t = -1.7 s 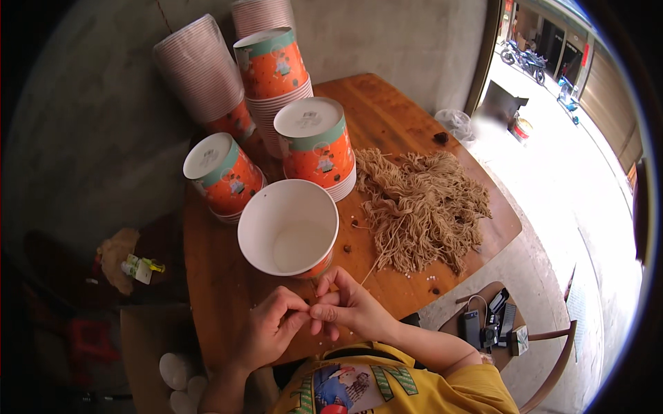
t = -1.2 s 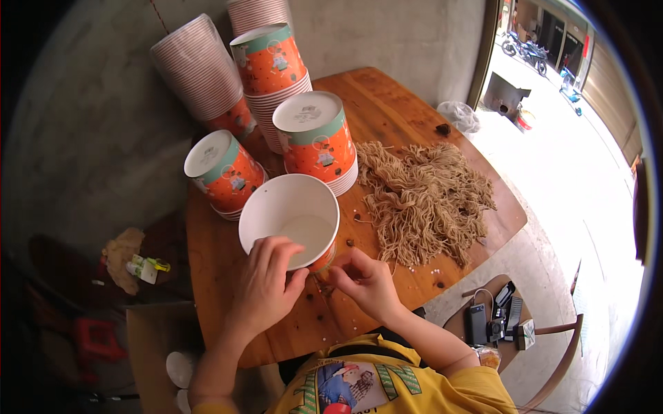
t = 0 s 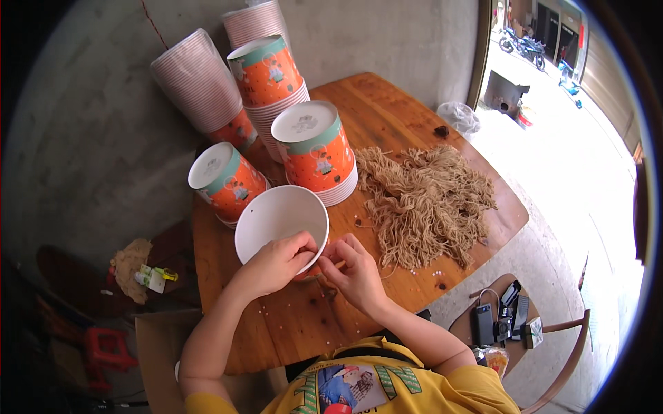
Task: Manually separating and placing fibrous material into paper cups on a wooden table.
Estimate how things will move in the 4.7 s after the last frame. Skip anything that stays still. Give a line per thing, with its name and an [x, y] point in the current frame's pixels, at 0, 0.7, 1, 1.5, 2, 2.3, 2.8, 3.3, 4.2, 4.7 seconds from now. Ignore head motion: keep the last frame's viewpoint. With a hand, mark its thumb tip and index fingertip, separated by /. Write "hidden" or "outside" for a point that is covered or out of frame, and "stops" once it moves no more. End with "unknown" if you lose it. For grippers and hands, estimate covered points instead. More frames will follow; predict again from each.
piece of tan twine: [331, 261] [320, 246] [326, 235] [343, 210] [351, 225] [335, 244] [341, 243] [339, 245] stops
left hand: [310, 254]/[311, 253] [323, 243]/[326, 240] [330, 251]/[333, 250] [338, 244]/[342, 248] [338, 234]/[343, 239] [336, 237]/[340, 238] [335, 249]/[332, 236] [330, 252]/[333, 237] [327, 252]/[323, 245] [332, 251]/[323, 227]
right hand: [323, 259]/[327, 257] [324, 249]/[319, 251] [326, 224]/[314, 221] [339, 229]/[336, 216] [344, 247]/[352, 236] [341, 258]/[343, 247] [346, 251]/[351, 232] [343, 249]/[348, 243] [341, 257]/[346, 254] [340, 248]/[345, 246]

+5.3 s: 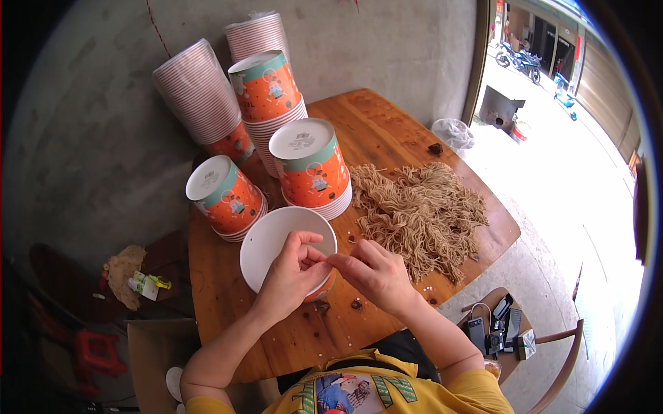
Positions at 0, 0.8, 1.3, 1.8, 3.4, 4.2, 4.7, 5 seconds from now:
orange paper bucket: [288, 253] [288, 253] [286, 253] [285, 253] [305, 252] [288, 259] [294, 262] [287, 259]
piece of tan twine: [328, 260] [335, 261] [336, 260] [321, 274] [303, 265] [307, 229] [337, 240] [321, 237]
left hand: [328, 263]/[319, 240] [324, 265]/[322, 243] [321, 264]/[318, 251] [316, 267]/[313, 260] [280, 285]/[274, 283] [238, 237]/[243, 237] [288, 264]/[289, 245] [311, 283]/[312, 258]
right hand: [344, 269]/[337, 260] [343, 260]/[345, 259] [349, 257]/[349, 256] [335, 276]/[338, 270] [322, 255]/[325, 250] [434, 203]/[428, 202] [377, 230]/[369, 231] [349, 271]/[346, 269]

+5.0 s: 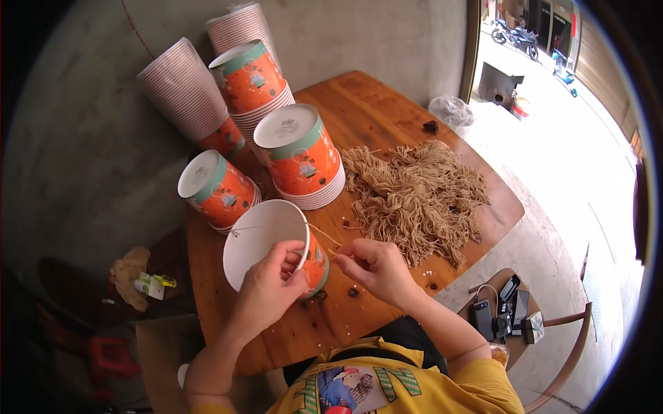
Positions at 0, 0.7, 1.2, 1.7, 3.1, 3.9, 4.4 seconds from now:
orange paper bucket: [278, 249] [273, 249] [274, 247] [286, 246] [299, 243] [304, 242] [305, 243]
piece of tan twine: [311, 226] [281, 216] [292, 215] [333, 222] [305, 229] [293, 232] [294, 231]
left hand: [304, 274]/[303, 248] [278, 280]/[285, 244] [290, 276]/[298, 251] [316, 251]/[316, 256] [347, 245]/[356, 243] [348, 238]/[355, 235] [349, 250]/[344, 235]
right hand: [342, 259]/[339, 257] [299, 271]/[302, 273] [306, 268]/[312, 271] [340, 265]/[347, 266] [349, 231]/[350, 226] [352, 260]/[354, 254] [362, 247]/[361, 238]

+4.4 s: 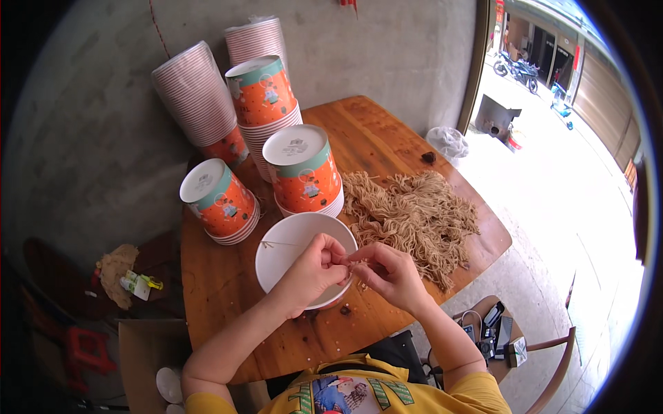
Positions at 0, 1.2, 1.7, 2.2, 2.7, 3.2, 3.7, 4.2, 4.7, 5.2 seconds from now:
left hand: [346, 269]/[342, 254] [347, 273]/[345, 267] [347, 271]/[344, 267] [346, 273]/[344, 267] [345, 273]/[344, 268] [346, 274]/[340, 265] stops
right hand: [358, 267]/[358, 258] [359, 280]/[365, 273] [357, 281]/[364, 276] [356, 283]/[361, 275] [356, 283]/[361, 276] [355, 276]/[361, 274] [358, 273]/[363, 262] [357, 271]/[357, 265] [354, 275]/[360, 268] [354, 268]/[357, 265]

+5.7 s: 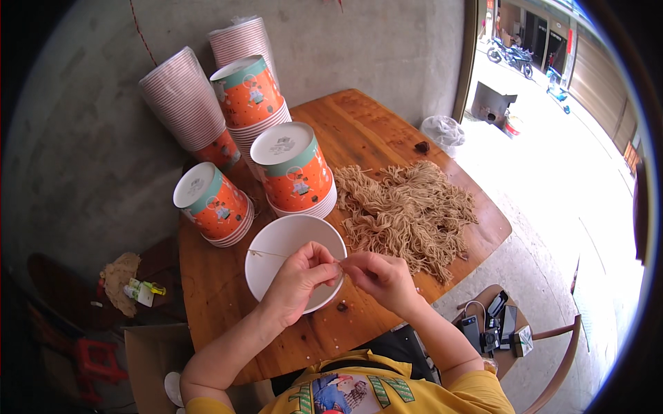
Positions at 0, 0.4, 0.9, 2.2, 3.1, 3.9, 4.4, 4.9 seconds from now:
orange paper bucket: [295, 262] [296, 261] [297, 262] [299, 259] [284, 268] [288, 264] [213, 193] [209, 173]
piece of tan twine: [285, 256] [287, 255] [289, 255] [289, 253] [278, 283] [281, 262] hidden hidden
left hand: [337, 264]/[329, 260] [344, 268]/[341, 256] [343, 267]/[337, 256] [341, 272]/[337, 251] [283, 296]/[273, 288] [275, 296]/[271, 292] [165, 193]/[169, 188] [177, 194]/[177, 192]
right hand: [350, 270]/[350, 262] [349, 269]/[351, 262] [358, 258]/[358, 256] [354, 275]/[357, 263] [289, 282]/[288, 277] [298, 239]/[296, 237] [256, 186]/[243, 178] [267, 158]/[265, 130]

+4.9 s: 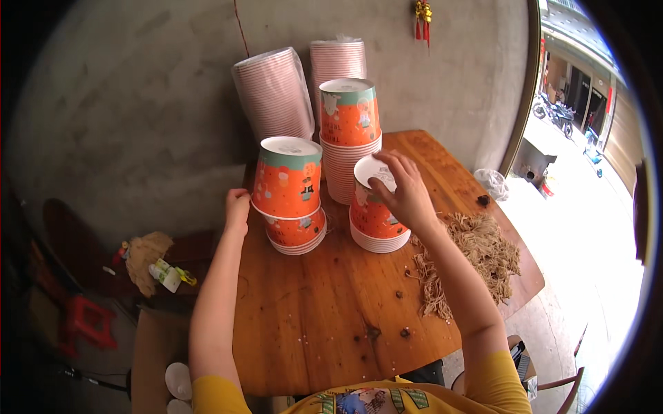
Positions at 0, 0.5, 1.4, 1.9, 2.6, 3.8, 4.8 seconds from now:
orange paper bucket: [287, 179] [288, 192] stops
orange paper bucket: [379, 197] [382, 194] [390, 225] [359, 265] [363, 261] stops
left hand: [249, 190]/[248, 188] [282, 222]/[258, 200] [382, 285]/[379, 268] [373, 284]/[372, 272] [383, 298]/[388, 277] [383, 288]/[385, 279] [392, 256]/[392, 260]
right hand: [374, 183]/[378, 156] [372, 186]/[375, 174] [452, 220]/[433, 214] [409, 276]/[412, 272] [398, 298]/[397, 301] [389, 292]/[393, 291] [407, 287]/[407, 289]

